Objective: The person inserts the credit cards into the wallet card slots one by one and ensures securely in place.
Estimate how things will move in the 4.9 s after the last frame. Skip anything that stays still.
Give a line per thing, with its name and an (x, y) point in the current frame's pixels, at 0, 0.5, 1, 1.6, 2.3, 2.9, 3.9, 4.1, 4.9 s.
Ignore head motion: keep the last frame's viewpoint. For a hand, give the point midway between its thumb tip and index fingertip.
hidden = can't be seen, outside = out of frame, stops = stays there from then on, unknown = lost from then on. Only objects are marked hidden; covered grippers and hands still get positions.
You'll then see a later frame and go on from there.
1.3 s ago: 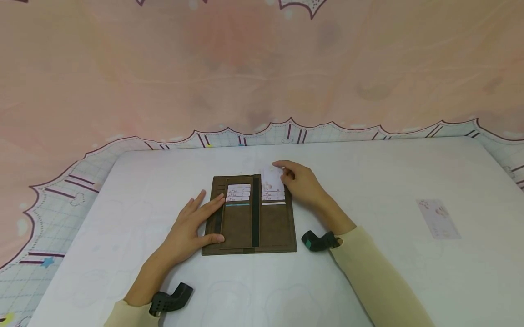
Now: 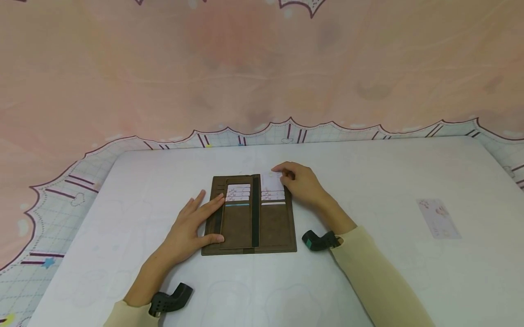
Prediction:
right hand: (272, 175) (273, 175) (273, 176) (273, 177) (273, 181) (273, 183) stops

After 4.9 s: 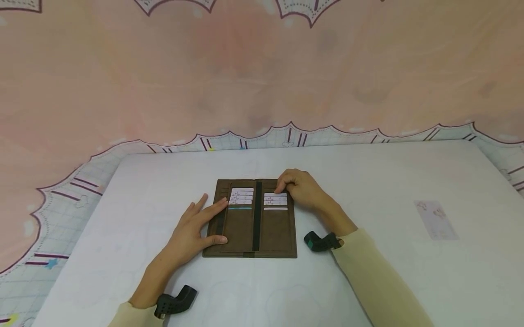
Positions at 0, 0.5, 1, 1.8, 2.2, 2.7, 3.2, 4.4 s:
white card with pink print: (436, 220) (436, 220) (438, 220) (440, 221) (438, 217) (433, 212) (427, 208) (433, 214)
right hand: (276, 189) (304, 172) (378, 182) (430, 206) (427, 209) (426, 203) (418, 199) (423, 196)

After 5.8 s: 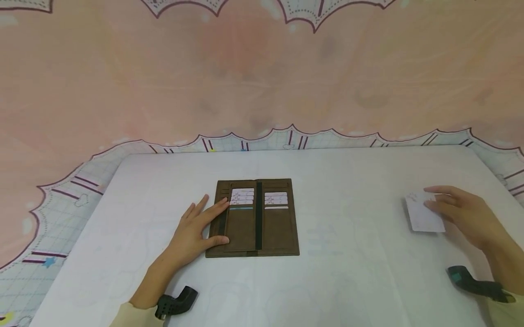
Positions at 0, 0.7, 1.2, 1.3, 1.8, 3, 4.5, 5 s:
white card with pink print: (424, 213) (394, 193) (368, 184) (362, 183) (334, 176) (286, 170) (280, 173) (277, 174)
right hand: (420, 193) (390, 175) (367, 167) (362, 166) (334, 162) (287, 158) (283, 161) (281, 163)

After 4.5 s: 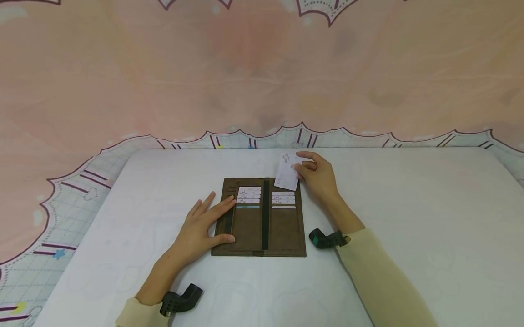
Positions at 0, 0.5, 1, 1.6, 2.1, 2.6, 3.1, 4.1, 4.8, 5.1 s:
white card with pink print: (288, 172) (285, 173) (284, 176) (283, 178) (282, 178) (283, 182) (284, 184) (284, 185) stops
right hand: (291, 160) (289, 162) (286, 165) (283, 166) (283, 168) (282, 172) (282, 172) (283, 174) (282, 176) (282, 178)

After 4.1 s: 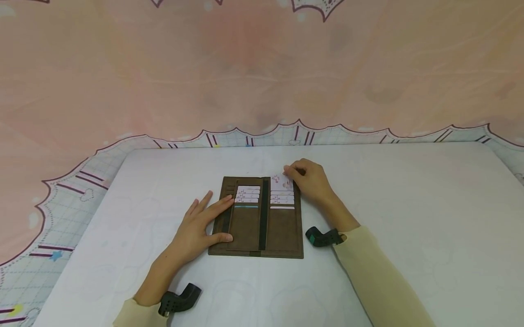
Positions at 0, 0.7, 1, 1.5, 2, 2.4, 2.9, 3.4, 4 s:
right hand: (281, 172) (280, 174) (280, 176) (280, 177) (279, 180) (278, 182) (279, 184) (275, 185) unknown

